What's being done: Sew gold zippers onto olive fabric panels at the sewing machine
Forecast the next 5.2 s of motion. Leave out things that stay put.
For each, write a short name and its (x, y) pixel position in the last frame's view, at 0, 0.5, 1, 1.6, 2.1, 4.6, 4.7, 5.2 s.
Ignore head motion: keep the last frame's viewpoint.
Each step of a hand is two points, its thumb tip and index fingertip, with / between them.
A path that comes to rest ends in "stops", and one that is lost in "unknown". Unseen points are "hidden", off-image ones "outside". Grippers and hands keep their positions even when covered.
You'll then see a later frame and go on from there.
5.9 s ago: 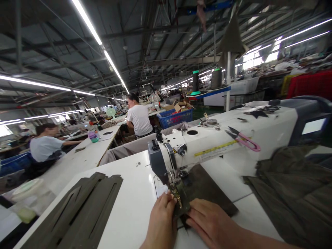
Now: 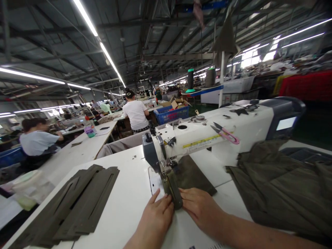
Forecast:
olive fabric panel with gold zipper: (187, 178) (185, 175) (183, 170) (184, 167) (185, 167) (196, 201) (189, 206) (191, 208)
left hand: (170, 207)/(175, 207) (169, 196)/(172, 200) (165, 187)/(169, 189) (165, 183)/(168, 185) (164, 184)/(167, 187) (163, 188)/(166, 184) (164, 187)/(168, 184) (166, 185)/(169, 185)
right hand: (180, 205)/(173, 207) (178, 196)/(170, 198) (175, 188)/(171, 192) (174, 182)/(172, 188) (175, 182)/(171, 186) (182, 163)/(183, 166) (183, 187)/(185, 190) (174, 195)/(172, 192)

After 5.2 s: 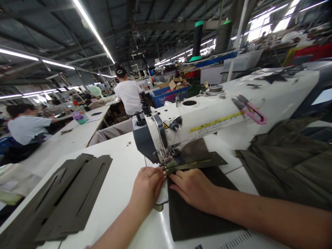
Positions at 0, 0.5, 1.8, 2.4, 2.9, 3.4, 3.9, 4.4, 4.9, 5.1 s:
olive fabric panel with gold zipper: (195, 201) (194, 200) (196, 200) (193, 197) (191, 191) (186, 198) (185, 219) (190, 197) (201, 205) (201, 201)
left hand: (165, 176)/(168, 175) (161, 172)/(165, 173) (164, 176)/(167, 175) (163, 173)/(166, 175) (160, 174)/(164, 175) (171, 222)/(180, 221) (178, 204)/(183, 208) (162, 171)/(161, 175) (170, 238)/(178, 239) (164, 204)/(174, 195)
right hand: (174, 186)/(172, 182) (173, 182)/(173, 175) (176, 172)/(168, 171) (172, 172)/(168, 172) (174, 169)/(167, 169) (203, 213)/(206, 224) (193, 202)/(210, 221) unknown

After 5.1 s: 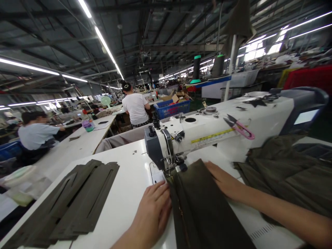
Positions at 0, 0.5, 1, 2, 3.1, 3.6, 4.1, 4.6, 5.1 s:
olive fabric panel with gold zipper: (202, 206) (206, 204) (202, 208) (200, 211) (200, 189) (196, 179) (191, 173) (184, 182) (187, 182)
left hand: (169, 207)/(178, 200) (171, 205)/(178, 194) (168, 204)/(177, 189) (169, 200)/(177, 186) (173, 212)/(182, 205) (167, 195)/(176, 188) (164, 186)/(173, 183) (163, 196)/(174, 183) (164, 195)/(174, 184)
right hand: (203, 171)/(194, 167) (198, 162)/(199, 164) (180, 191)/(172, 180) (180, 193)/(176, 191) (192, 223)/(186, 224) (182, 201)/(178, 203) (176, 198)/(174, 194) (174, 174)/(175, 173) (175, 179)/(173, 177)

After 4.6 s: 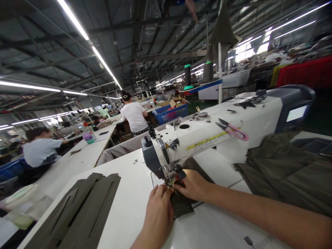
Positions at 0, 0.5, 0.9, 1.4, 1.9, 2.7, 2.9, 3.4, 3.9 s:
olive fabric panel with gold zipper: (187, 190) (190, 189) (192, 182) (189, 174) (189, 175) (188, 171) stops
left hand: (166, 207)/(176, 192) (167, 206)/(176, 193) (171, 207)/(181, 199) (170, 200)/(176, 193) (171, 198)/(175, 197) (167, 192)/(174, 194) stops
right hand: (176, 182)/(177, 181) (177, 188)/(175, 185) (186, 207)/(174, 201) (180, 192)/(171, 191) (184, 199)/(175, 195) (178, 187)/(172, 188) (177, 188)/(173, 189) stops

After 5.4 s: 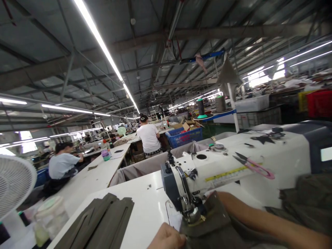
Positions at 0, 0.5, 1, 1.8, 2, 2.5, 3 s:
olive fabric panel with gold zipper: (213, 228) (223, 240) outside outside outside outside outside

